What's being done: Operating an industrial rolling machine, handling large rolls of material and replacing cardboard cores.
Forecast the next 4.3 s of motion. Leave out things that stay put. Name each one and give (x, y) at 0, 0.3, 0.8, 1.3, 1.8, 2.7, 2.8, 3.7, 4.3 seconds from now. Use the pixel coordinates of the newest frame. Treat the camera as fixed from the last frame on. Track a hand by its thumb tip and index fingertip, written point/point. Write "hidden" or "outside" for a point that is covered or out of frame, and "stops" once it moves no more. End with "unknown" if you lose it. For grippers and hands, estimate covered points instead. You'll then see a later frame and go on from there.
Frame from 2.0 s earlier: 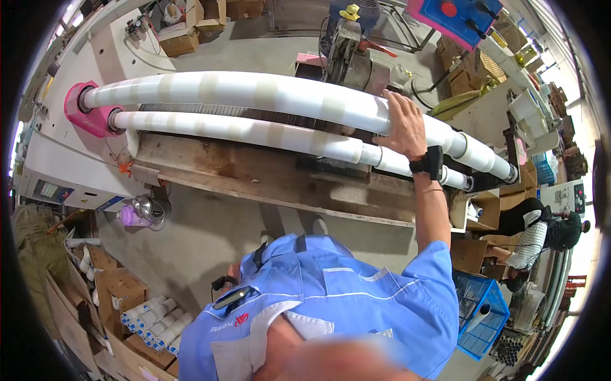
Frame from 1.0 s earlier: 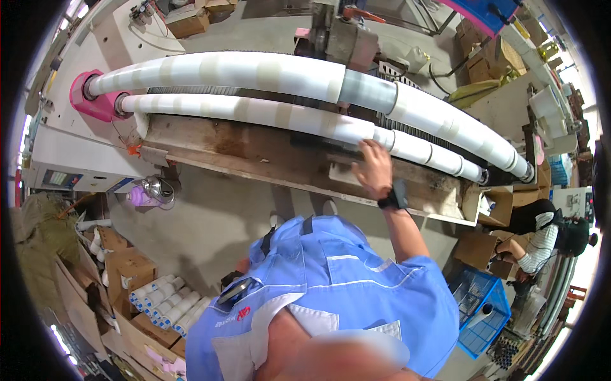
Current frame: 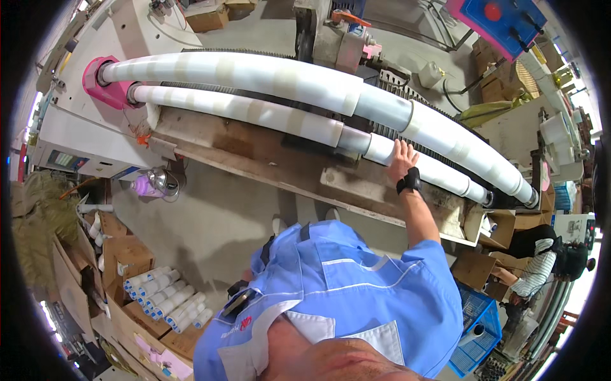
short wide white tube section: (432, 129) (432, 129) (429, 126) (387, 110) (388, 107) (383, 104) (374, 103) stops
short narrow white tube section: (390, 152) (381, 149) (376, 148) (376, 148) (376, 148) (376, 148) (376, 148) (326, 134) (350, 139)
left hand: (254, 269)/(255, 267) (245, 255)/(247, 256) (245, 247)/(244, 249) (243, 249)/(242, 250) (240, 249)/(241, 247) (239, 257)/(239, 253) (237, 257)/(236, 254) (237, 266)/(235, 262) (218, 226)/(218, 230)
right hand: (387, 167)/(398, 142) (365, 164)/(371, 143) (405, 123)/(413, 92) (353, 111)/(351, 69) (346, 110)/(347, 64) (387, 124)/(405, 92) (362, 145)/(383, 116) (315, 145)/(324, 128) (339, 153)/(349, 131)

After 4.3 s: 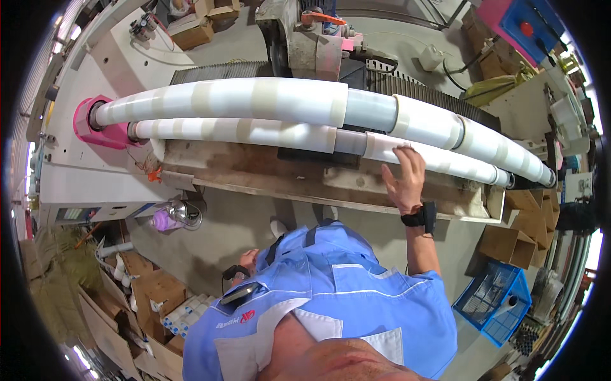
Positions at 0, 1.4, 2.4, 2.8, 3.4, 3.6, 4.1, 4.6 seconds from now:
short wide white tube section: (428, 123) (383, 114) (349, 108) stops
short narrow white tube section: (389, 149) (389, 149) (389, 149) (339, 137) (337, 142) (355, 143) (350, 138) (332, 133)
left hand: (257, 250)/(258, 255) (251, 254)/(253, 252) (251, 266)/(252, 264) (252, 273)/(251, 271) (258, 264)/(256, 263) (244, 244)/(245, 246) (245, 264)/(244, 264) (229, 264)/(235, 265)
right hand: (387, 170)/(397, 148) (338, 124)/(330, 71) (343, 163)/(350, 134) (315, 152)/(318, 127) (321, 156)/(324, 126) (337, 154)/(341, 124) (329, 163)/(335, 132) (305, 156)/(312, 120)

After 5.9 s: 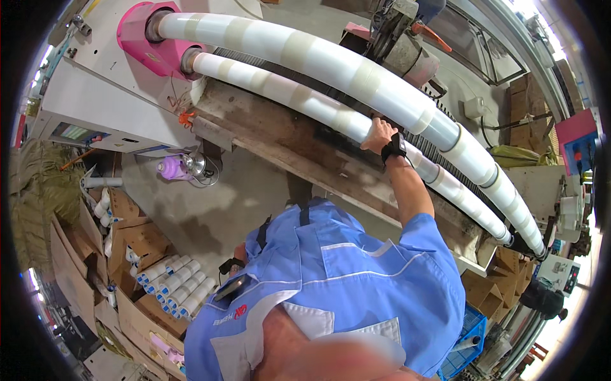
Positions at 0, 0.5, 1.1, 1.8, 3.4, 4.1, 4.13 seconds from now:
left hand: (249, 244)/(251, 244) (258, 240)/(258, 239) (251, 221)/(254, 222) (251, 226)/(255, 228) (260, 235)/(263, 234) stops
right hand: (365, 148)/(374, 126) (389, 171)/(400, 152) (391, 113)/(405, 78) (393, 113)/(409, 79) (363, 94)/(380, 50) (361, 87)/(377, 52) (363, 83)/(380, 52)

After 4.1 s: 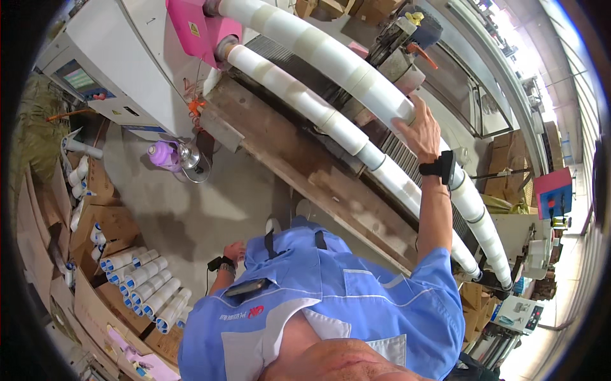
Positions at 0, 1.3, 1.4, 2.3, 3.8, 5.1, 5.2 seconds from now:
long thick white roll with tape bands: (332, 57) (332, 57) (332, 57) (332, 57) (332, 57) (360, 84) (356, 81)
left hand: (241, 243)/(245, 244) (249, 250)/(247, 249) (250, 249)/(248, 249) (222, 229)/(220, 228) (388, 121)/(396, 84) (393, 107)/(386, 85) (392, 104)/(383, 83)
right hand: (397, 121)/(416, 98) (396, 113)/(413, 96) (393, 114)/(411, 96) (409, 108)/(424, 101) (410, 111)/(423, 111) (399, 106)/(410, 116) (398, 104)/(409, 111)

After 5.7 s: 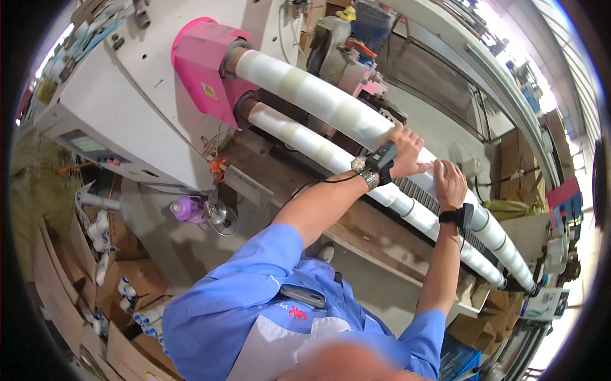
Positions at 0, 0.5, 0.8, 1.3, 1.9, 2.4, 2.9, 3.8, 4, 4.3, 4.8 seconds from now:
long thick white roll with tape bands: (368, 127) (363, 118) (359, 116) (360, 117) (366, 123) (390, 138) (378, 125) (458, 202) (454, 204) (451, 212) (482, 230)
left hand: (426, 168)/(415, 147) (427, 168)/(419, 144) (426, 173)/(425, 143) (425, 178)/(426, 145) (423, 177)/(425, 143) (416, 172)/(420, 143) (407, 143)/(402, 124) (464, 192)/(459, 174) (460, 192)/(455, 174) (461, 195)/(457, 177) (479, 213)/(474, 199)
right hand: (437, 163)/(443, 164) (440, 162)/(447, 161) (444, 164)/(450, 162) (448, 168)/(453, 166) (446, 168)/(452, 165) (414, 176)/(437, 159) (339, 313)/(343, 312) (328, 345)/(328, 345) (357, 345)/(351, 345) (406, 322)/(403, 321) (499, 276)/(519, 266)

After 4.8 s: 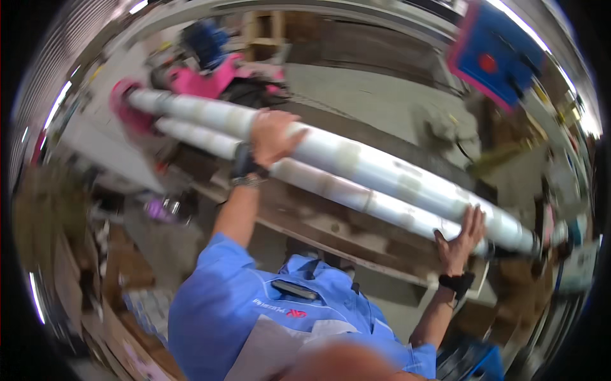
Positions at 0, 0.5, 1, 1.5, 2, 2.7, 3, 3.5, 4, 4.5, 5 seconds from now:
long thick white roll with tape bands: (344, 157) (314, 147) (312, 146) (315, 147) (315, 146) (314, 146) (315, 146) (314, 144) (316, 146) (317, 146) (321, 148)
left hand: (307, 133)/(295, 120) (317, 126)/(298, 126) (316, 124)/(300, 127) (318, 124)/(300, 127) (319, 124)/(302, 127) (318, 124)/(301, 127) (318, 123)/(300, 127) (317, 124)/(300, 126) (317, 122)/(299, 125) (316, 122)/(300, 126) (309, 120)/(295, 123)
right hand: (441, 231)/(471, 207) (438, 208)/(451, 174) (437, 209)/(452, 175) (438, 210)/(453, 175) (439, 210)/(454, 176) (438, 210)/(453, 175) stops

